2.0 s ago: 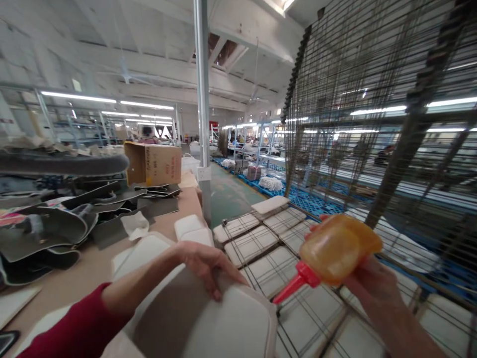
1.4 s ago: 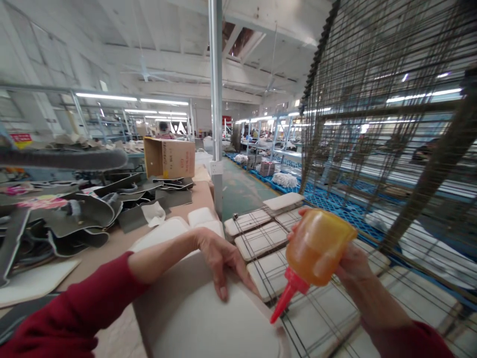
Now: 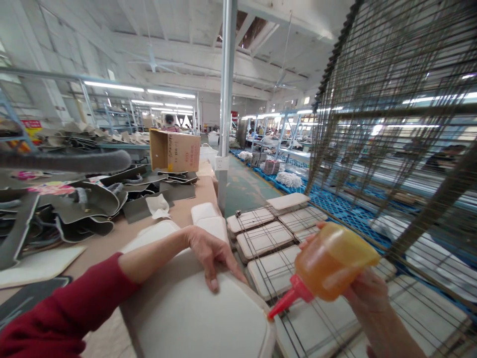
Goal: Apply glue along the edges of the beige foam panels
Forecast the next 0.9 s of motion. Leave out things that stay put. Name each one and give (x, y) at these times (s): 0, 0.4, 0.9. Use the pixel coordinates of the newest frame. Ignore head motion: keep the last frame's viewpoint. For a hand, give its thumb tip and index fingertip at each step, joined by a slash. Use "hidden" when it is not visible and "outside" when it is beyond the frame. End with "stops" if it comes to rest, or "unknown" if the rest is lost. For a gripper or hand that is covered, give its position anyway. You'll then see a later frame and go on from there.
beige foam panel: (195, 314) (193, 303) (189, 298)
left hand: (206, 300)/(251, 291) (209, 281)/(243, 272) (208, 275)/(238, 265)
right hand: (360, 268)/(323, 229) (347, 263)/(334, 243) (338, 271)/(342, 256)

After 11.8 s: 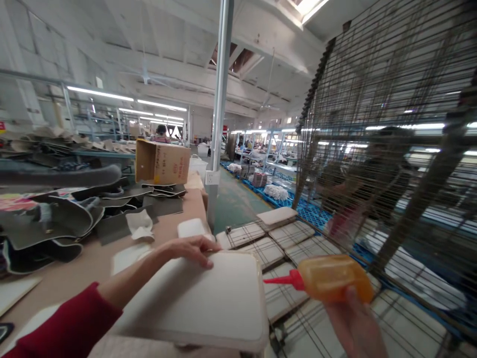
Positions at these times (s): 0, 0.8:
glue squeeze bottle with red nozzle: (332, 278) (331, 288)
beige foam panel: (200, 298) (199, 312)
right hand: (347, 279)/(341, 263) (338, 298)/(331, 282)

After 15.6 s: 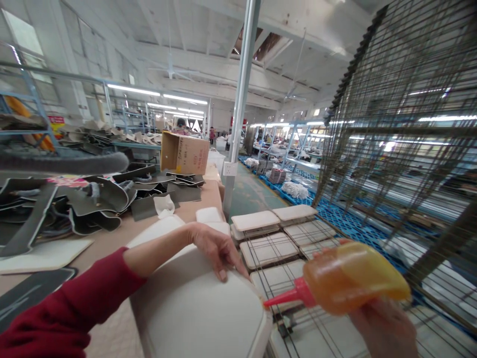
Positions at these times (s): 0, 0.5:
left hand: (221, 292)/(252, 287) (220, 276)/(244, 272)
right hand: (363, 284)/(337, 252) (355, 299)/(354, 297)

